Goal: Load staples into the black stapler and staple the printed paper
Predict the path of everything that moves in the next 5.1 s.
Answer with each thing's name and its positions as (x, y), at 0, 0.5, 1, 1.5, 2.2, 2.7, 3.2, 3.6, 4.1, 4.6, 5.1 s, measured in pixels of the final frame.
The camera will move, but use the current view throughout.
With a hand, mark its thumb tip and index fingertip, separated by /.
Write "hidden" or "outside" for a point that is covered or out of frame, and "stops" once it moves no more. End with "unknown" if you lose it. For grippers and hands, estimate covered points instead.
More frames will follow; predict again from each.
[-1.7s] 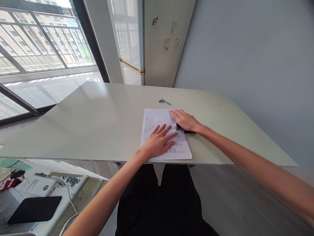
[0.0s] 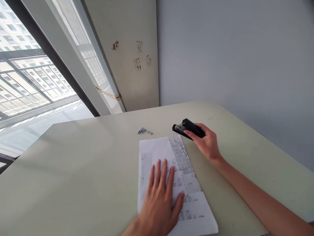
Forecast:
black stapler: (189, 129) (190, 123) (156, 147) (156, 151) (157, 152) (156, 154) (153, 158) (152, 159) (156, 151) (158, 146) (127, 140)
printed paper: (171, 181) (221, 152) (218, 159) stops
silver staple strip: hidden hidden hidden hidden hidden hidden hidden (131, 160) (128, 161) (125, 163) (126, 165)
left hand: (181, 193)/(177, 166) (233, 165)/(226, 143) (136, 153)/(137, 151) (145, 159)/(146, 154) (145, 161)/(143, 150) (143, 158)/(142, 154) (126, 151)/(141, 148) (129, 150)/(136, 150) (140, 159)/(143, 147) (130, 153)/(134, 152) (127, 153)/(132, 153)
right hand: (185, 131)/(188, 128) (184, 126)/(187, 122) (152, 150)/(154, 145) (162, 140)/(157, 143) (166, 139)/(161, 141) (160, 156)/(156, 151) (156, 164)/(146, 166) (158, 163)/(146, 166) (158, 156)/(154, 149) (156, 152)/(158, 142) (129, 144)/(128, 135)

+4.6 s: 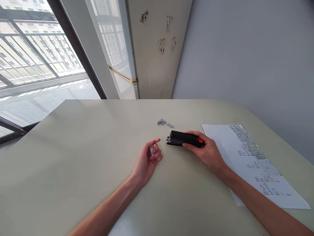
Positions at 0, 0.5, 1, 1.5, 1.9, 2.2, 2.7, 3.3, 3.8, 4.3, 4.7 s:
black stapler: (185, 139) (147, 127) (147, 125) (147, 125) (147, 125) (147, 125) (147, 125) (147, 125) (149, 122) (199, 141) (203, 145)
printed paper: (246, 163) (246, 163) (246, 163) (246, 163) (246, 161) (250, 164) (209, 202) (172, 202) (162, 176) stops
silver staple strip: (152, 151) (151, 153) (157, 150) (258, 144) (265, 148) (269, 151) stops
left hand: (157, 142)/(159, 141) (151, 141)/(157, 141) (151, 139)/(163, 138) (155, 138)/(167, 136) (149, 138)/(156, 132) (144, 138)/(152, 132) (167, 150)/(170, 151) (178, 180)/(179, 155) (168, 172)/(171, 150) (164, 150)/(163, 140) (180, 126)/(176, 123)
right hand: (184, 144)/(184, 135) (150, 132)/(149, 122) (155, 154)/(154, 148) (255, 146)/(259, 144) (261, 155)/(262, 146) (240, 164)/(238, 151) (218, 188)/(216, 162) (187, 166)/(183, 145) (150, 125)/(151, 121) (200, 145)/(198, 139) (203, 149)/(199, 141)

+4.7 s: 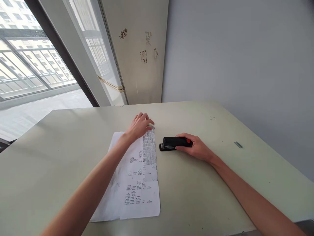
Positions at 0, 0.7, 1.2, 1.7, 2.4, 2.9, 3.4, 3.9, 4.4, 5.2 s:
silver staple strip: (147, 127) (139, 125) hidden hidden hidden hidden (133, 150) (130, 149) (133, 145) (138, 145)
left hand: (158, 129)/(155, 126) (141, 121)/(144, 122) (165, 148)/(163, 142) (166, 149)/(162, 147) (156, 149)/(154, 147) (141, 143)/(140, 146) (131, 149)/(141, 143) (130, 154)/(139, 141) (133, 145)/(140, 142) (137, 147)/(142, 141)
right hand: (176, 147)/(175, 141) (177, 143)/(175, 142) (184, 132)/(177, 134) (183, 133)/(178, 134) (182, 134)/(180, 138) (181, 134)/(179, 139) stops

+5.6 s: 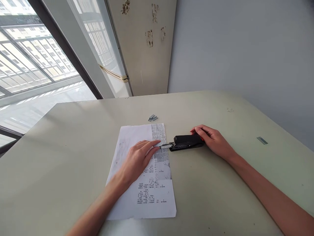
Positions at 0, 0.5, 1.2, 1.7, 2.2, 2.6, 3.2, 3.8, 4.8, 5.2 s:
black stapler: (187, 142) (188, 141) (188, 141) (188, 142) (187, 142) (188, 142) (188, 142) (189, 142) (185, 149) (184, 151)
silver staple strip: (158, 145) (165, 145) (167, 145) (164, 146) (159, 140) (160, 143) (162, 145) (163, 145) hidden hidden
left hand: (158, 148)/(161, 142) (166, 146)/(166, 143) (168, 147)/(168, 144) (166, 146)/(168, 146) (160, 141)/(163, 140) (163, 143)/(164, 142) (165, 146)/(165, 144) (164, 149)/(164, 145) (178, 154)/(170, 150) (151, 180)/(152, 162)
right hand: (197, 129)/(192, 134) (197, 128)/(192, 134) (198, 128)/(191, 134) (197, 128)/(192, 135) (197, 129)/(191, 135) (197, 128)/(192, 135) (197, 129)/(191, 134) (197, 128)/(192, 135) (194, 134)/(185, 140) (192, 136)/(188, 145)

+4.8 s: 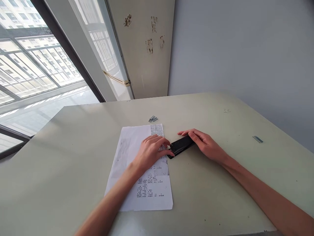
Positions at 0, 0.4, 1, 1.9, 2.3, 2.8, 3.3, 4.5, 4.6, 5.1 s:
black stapler: (181, 146) (180, 147) (180, 149) (180, 153) (180, 155) (179, 156) (172, 164) (169, 164) stops
printed paper: (141, 166) (141, 167) (133, 189) (142, 186) (147, 183) (147, 182) (149, 186) (149, 183) stops
left hand: (175, 151)/(168, 148) (150, 175)/(151, 158) outside/(139, 193) (149, 229)/(156, 197) (160, 225)/(161, 186) (166, 204)/(171, 175) (169, 201)/(172, 174) (171, 196)/(170, 171) stops
right hand: (189, 132)/(182, 138) (188, 135)/(185, 143) (188, 135)/(184, 145) (186, 139)/(182, 149) (186, 140)/(181, 149) (178, 135)/(171, 140) (152, 146)/(152, 145) (152, 149)/(152, 146) (153, 148)/(152, 147) (154, 147)/(152, 150)

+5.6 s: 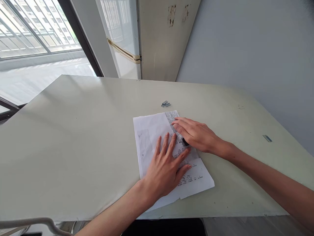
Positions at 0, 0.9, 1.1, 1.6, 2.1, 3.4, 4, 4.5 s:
black stapler: (189, 142) (192, 140) (193, 140) (191, 141) (190, 142) (190, 139) (197, 134) (197, 134)
printed paper: (168, 156) (168, 156) (168, 156) (168, 156) (168, 156) (168, 156) (157, 173) (154, 188)
right hand: (177, 126)/(170, 126) (181, 122)/(173, 125) (181, 121)/(173, 125) (179, 123)/(172, 124) (177, 126)/(171, 126) (181, 120)/(172, 118) (205, 199)/(209, 213) (190, 208)/(190, 215)

